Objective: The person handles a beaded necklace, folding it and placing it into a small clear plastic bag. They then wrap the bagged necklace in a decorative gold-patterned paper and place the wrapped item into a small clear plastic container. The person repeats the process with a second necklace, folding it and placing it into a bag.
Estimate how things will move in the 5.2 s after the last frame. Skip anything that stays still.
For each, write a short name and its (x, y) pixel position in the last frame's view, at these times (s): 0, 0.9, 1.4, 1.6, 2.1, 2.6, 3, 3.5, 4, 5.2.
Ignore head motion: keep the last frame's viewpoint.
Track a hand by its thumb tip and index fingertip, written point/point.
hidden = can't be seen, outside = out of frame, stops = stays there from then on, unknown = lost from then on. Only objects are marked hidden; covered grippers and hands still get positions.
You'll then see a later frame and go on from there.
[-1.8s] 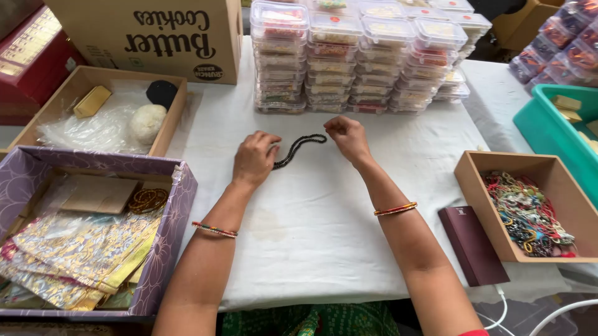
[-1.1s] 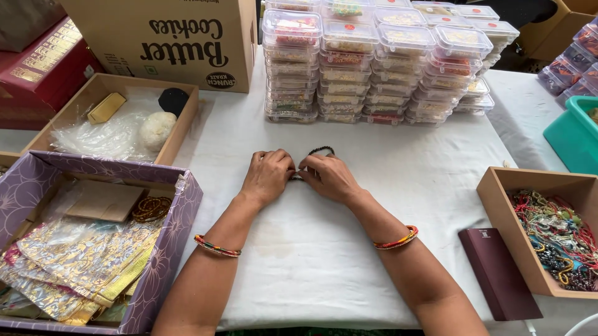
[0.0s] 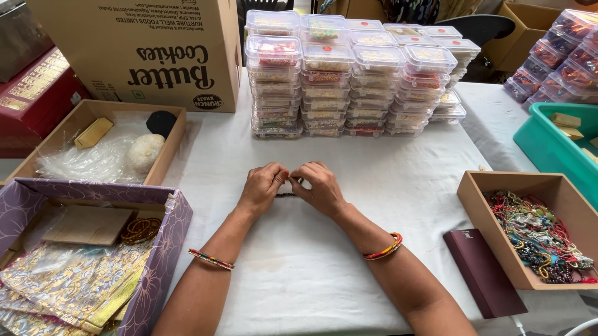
black beaded necklace: (288, 193) (290, 195) (301, 189) (304, 187) (325, 156) (332, 149) (328, 164) (316, 165) (322, 164) (322, 164)
left hand: (289, 170)/(285, 176) (284, 169)/(286, 177) (237, 167)/(248, 150) (246, 175)/(261, 165) (271, 172)/(271, 154) (280, 177)/(281, 171) (259, 170)/(262, 169) (249, 173)/(254, 172) (245, 172)/(252, 169) (294, 190)/(283, 162)
right hand: (291, 180)/(295, 179) (293, 177)/(296, 174) (351, 145)/(367, 131) (333, 169)/(320, 159) (361, 160)/(358, 153) (391, 163)/(383, 153) (393, 163)/(387, 159) (310, 181)/(318, 153) (390, 149)/(399, 148) (325, 165)/(339, 146)

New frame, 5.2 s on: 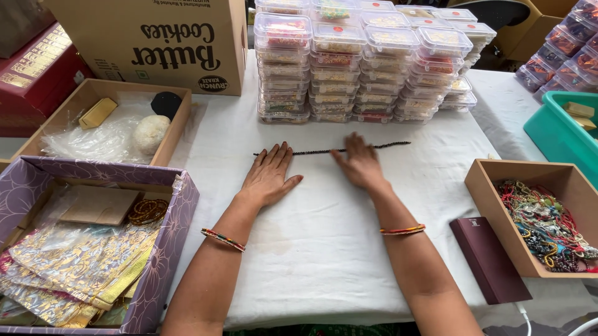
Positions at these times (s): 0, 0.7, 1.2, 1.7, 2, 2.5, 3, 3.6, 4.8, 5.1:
black beaded necklace: (329, 151) (337, 153) (340, 150) (349, 155) (337, 160) (337, 161) (345, 157) (308, 155) (299, 156) (292, 147)
left hand: (301, 177)/(290, 148) (266, 158)/(269, 158) (290, 157)/(294, 151) (291, 151)/(293, 155) (285, 147)/(289, 142) (291, 156)/(293, 149) (295, 158)/(297, 160) (300, 157)/(306, 159) (290, 153)/(300, 157) (290, 148)/(296, 145)
right hand: (332, 152)/(346, 133) (299, 165)/(306, 138) (295, 168)/(293, 145) (299, 154)/(305, 152) (292, 169)/(292, 161) (292, 163)/(295, 161) (302, 157)/(297, 150) (308, 147)/(309, 148) (306, 149)/(307, 149) (294, 164)/(294, 161)

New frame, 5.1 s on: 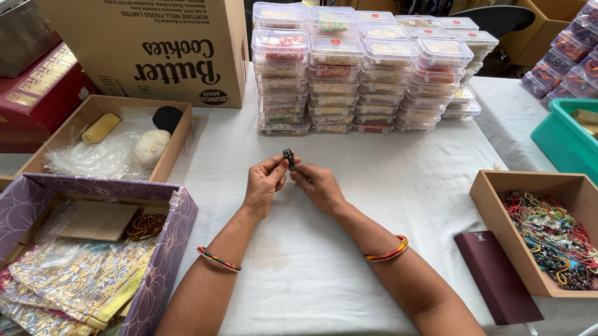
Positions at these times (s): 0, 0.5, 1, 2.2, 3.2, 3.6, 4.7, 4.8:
black beaded necklace: (290, 159) (287, 163) (294, 173) (296, 169) (290, 172) (283, 165) (291, 169) (291, 171)
left hand: (287, 160)/(294, 157) (286, 164)/(291, 162) (290, 169)/(298, 173) (289, 163)/(296, 170) (289, 166)/(291, 158) (276, 156)/(279, 152) (288, 166)/(293, 158) (289, 167)/(294, 160)
right hand: (293, 176)/(293, 173) (292, 174)/(291, 171) (301, 165)/(306, 162) (293, 175)/(301, 166) (299, 170)/(301, 165) (302, 172)/(299, 171) (293, 171)/(297, 169) (293, 169)/(297, 168)

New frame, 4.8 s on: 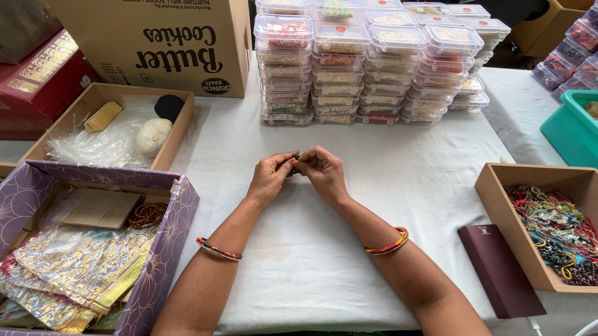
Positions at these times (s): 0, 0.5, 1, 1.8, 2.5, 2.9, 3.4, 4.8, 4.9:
left hand: (293, 160)/(298, 153) (300, 170)/(302, 159) (297, 162)/(299, 156) (292, 166)/(293, 159) (291, 163)/(292, 154) (290, 162)/(290, 156) (289, 163)/(289, 157) (174, 92)/(172, 92) (137, 116)/(128, 104)

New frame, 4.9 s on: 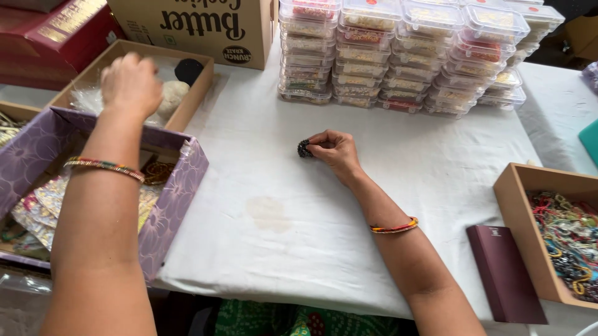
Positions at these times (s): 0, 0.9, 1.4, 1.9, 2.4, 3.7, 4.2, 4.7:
black beaded necklace: (305, 148) (305, 149) (305, 149) (304, 149) (304, 149) (317, 135) (341, 120) (342, 120)
small clear plastic bag: hidden hidden hidden (87, 98) (82, 100) (313, 91) (317, 144) (300, 126)
left hand: (158, 82)/(150, 70) (145, 127)/(147, 117) (148, 125)/(135, 109) (140, 99)/(140, 104) (145, 108)/(130, 100) (271, 67)/(279, 73) (320, 172)/(309, 123) (295, 148)/(303, 145)
right hand: (310, 146)/(310, 142) (311, 147)/(310, 144) (312, 148)/(312, 144) (310, 147)/(309, 143) (310, 147)/(310, 143) (323, 134)/(323, 130) (347, 120)/(349, 117) (349, 119)/(352, 116)

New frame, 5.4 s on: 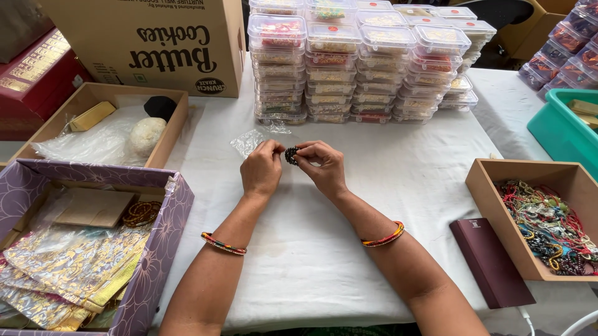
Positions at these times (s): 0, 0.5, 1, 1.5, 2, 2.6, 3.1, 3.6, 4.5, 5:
black beaded necklace: (292, 156) (299, 164) (294, 163) hidden hidden (302, 156) (289, 144) (287, 159) (284, 166) (281, 169)
small clear plastic bag: (262, 141) (261, 153) (260, 146) (269, 151) (280, 148) (298, 129) (307, 121) (300, 135) (304, 146) (299, 147)
left hand: (278, 151)/(281, 151) (291, 171)/(301, 150) (280, 160)/(292, 154) (296, 199)/(290, 147) (279, 145)/(274, 140) (294, 164)/(295, 156) (273, 140)/(287, 142) (276, 141)/(278, 143) (282, 151)/(282, 150) (280, 153)/(279, 148)
right hand: (297, 157)/(297, 154) (302, 160)/(303, 158) (296, 180)/(294, 168) (293, 179)/(293, 154) (290, 152)/(297, 131) (321, 117)/(325, 116) (332, 115)/(331, 113) (321, 123)/(321, 120) (326, 137)/(326, 140) (321, 144)/(322, 143)

